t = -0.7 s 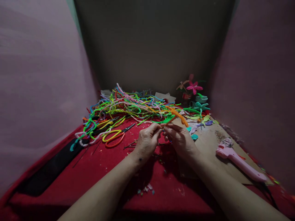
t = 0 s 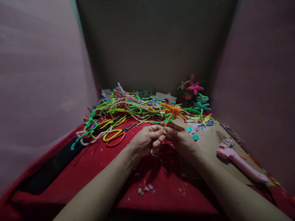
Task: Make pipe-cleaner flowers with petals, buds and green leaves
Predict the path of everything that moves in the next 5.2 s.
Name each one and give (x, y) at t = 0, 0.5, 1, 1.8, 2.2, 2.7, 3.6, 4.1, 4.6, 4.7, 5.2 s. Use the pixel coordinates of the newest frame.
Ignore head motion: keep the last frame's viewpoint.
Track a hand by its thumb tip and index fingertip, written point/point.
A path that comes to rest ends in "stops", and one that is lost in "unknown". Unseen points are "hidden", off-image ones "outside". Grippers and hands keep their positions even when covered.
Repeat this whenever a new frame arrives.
orange pipe-cleaner flower: (174, 112) (177, 115) (177, 113) (173, 112) (177, 111) (209, 97) (202, 101) (189, 108) (178, 111) (178, 112) (182, 111)
green pipe-cleaner leaf: (166, 122) (166, 122) (166, 122) hidden hidden (167, 120) (169, 120) (165, 107) (168, 112) (167, 113) (153, 117)
left hand: (165, 131)/(165, 133) (165, 132)/(165, 134) (166, 129)/(165, 135) (166, 130)/(165, 137) (167, 129)/(168, 136) (156, 123)/(158, 124) (159, 124)/(159, 125) (159, 123)/(160, 126) (163, 128)/(164, 132) (164, 129)/(164, 132) (147, 122)/(148, 123)
right hand: (166, 129)/(162, 126) (166, 129)/(165, 130) (168, 128)/(163, 127) (166, 129)/(162, 127) (167, 129)/(164, 126) (194, 110)/(191, 110) (188, 114)/(185, 114) (177, 122)/(174, 120) (169, 128)/(172, 133) (168, 129)/(173, 133) (173, 126)/(170, 124)

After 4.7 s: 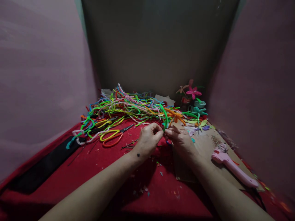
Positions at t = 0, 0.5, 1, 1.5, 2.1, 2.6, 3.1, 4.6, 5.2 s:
green pipe-cleaner leaf: (165, 117) (152, 120) (159, 115) (165, 119) (165, 121) (164, 119) (168, 120) (177, 125) (178, 120)
left hand: (162, 132)/(162, 135) (145, 124)/(146, 125) (155, 127)/(153, 126) (163, 132)/(162, 133) (161, 137)/(163, 137) (161, 133)/(161, 135) (166, 133)/(161, 134) (163, 135)/(165, 134) (166, 132)/(162, 136)
right hand: (166, 132)/(170, 137) (170, 129)/(168, 127) (167, 131)/(165, 129) (165, 133)/(165, 134) (163, 133)/(163, 134) (163, 133)/(162, 133) (164, 133)/(163, 136) (165, 130)/(161, 132) (165, 133)/(161, 132)

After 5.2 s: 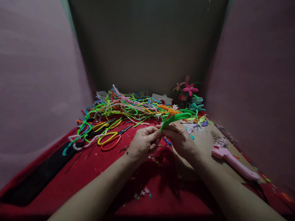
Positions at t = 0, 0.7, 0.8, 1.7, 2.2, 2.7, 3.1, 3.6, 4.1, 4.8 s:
orange pipe-cleaner flower: (171, 112) (176, 116) (175, 115) (178, 120) (173, 115) (172, 112) (175, 114) (176, 116) (169, 111) (174, 113)
green pipe-cleaner leaf: (175, 118) (169, 117) (168, 118) (165, 119) (165, 119) (165, 120) (172, 122) (178, 124) (173, 121) (164, 114)
left hand: (163, 131)/(160, 136) (161, 135)/(159, 142) (161, 134)/(158, 142) (160, 139)/(160, 147) (161, 136)/(162, 140) (163, 133)/(160, 139) (162, 137)/(162, 144) (164, 136)/(164, 134) (161, 133)/(160, 139) (164, 136)/(162, 142)
right hand: (162, 132)/(159, 131) (162, 133)/(163, 132) (162, 133)/(162, 131) (163, 139)/(160, 134) (162, 132)/(162, 131) (163, 133)/(160, 129) (163, 135)/(158, 130) (164, 130)/(161, 133) (160, 132)/(159, 132) (164, 133)/(162, 129)

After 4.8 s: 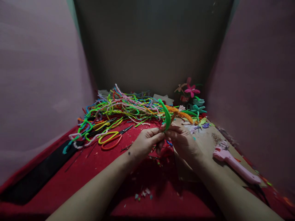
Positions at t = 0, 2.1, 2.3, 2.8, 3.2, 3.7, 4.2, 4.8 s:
green pipe-cleaner leaf: (167, 115) (185, 124) (183, 126) (176, 114) (167, 113) (165, 116) (169, 121) (172, 121)
right hand: (166, 134)/(165, 130) (166, 133)/(163, 134) (165, 132)/(162, 133) (166, 133)/(164, 133) (166, 132)/(165, 135) (165, 133)/(161, 134) (165, 134)/(162, 134) (165, 133)/(162, 137)

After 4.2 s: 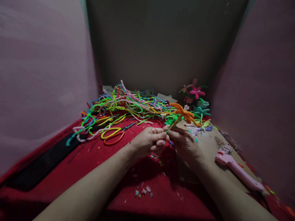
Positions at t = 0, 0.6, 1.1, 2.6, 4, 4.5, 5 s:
green pipe-cleaner leaf: (173, 120) (177, 121) (183, 120) (171, 114) (174, 118) (180, 120) (178, 122)
left hand: (168, 134)/(167, 141) (169, 132)/(167, 140) (167, 133)/(167, 139) (169, 132)/(167, 135) (168, 133)/(166, 138) (169, 135)/(167, 141) (164, 137)/(164, 142)

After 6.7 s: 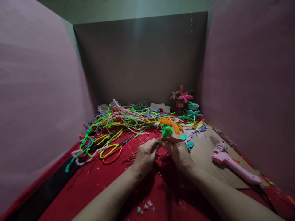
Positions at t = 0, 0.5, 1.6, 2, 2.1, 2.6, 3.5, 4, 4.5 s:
orange pipe-cleaner flower: (172, 125) (170, 124) (173, 123) (170, 119) (171, 119) (170, 119) (171, 122) (168, 119) (172, 124)
green pipe-cleaner leaf: (166, 131) (161, 126) (164, 125) (163, 125) (165, 125) (167, 127) (176, 131) (173, 124) (166, 129)
right hand: (161, 142)/(159, 144) (161, 140)/(159, 143) (161, 140)/(160, 144) (161, 141)/(160, 144) (162, 141)/(160, 146) (162, 141)/(160, 145) (161, 140)/(158, 147) (161, 141)/(154, 140) (160, 141)/(154, 142)

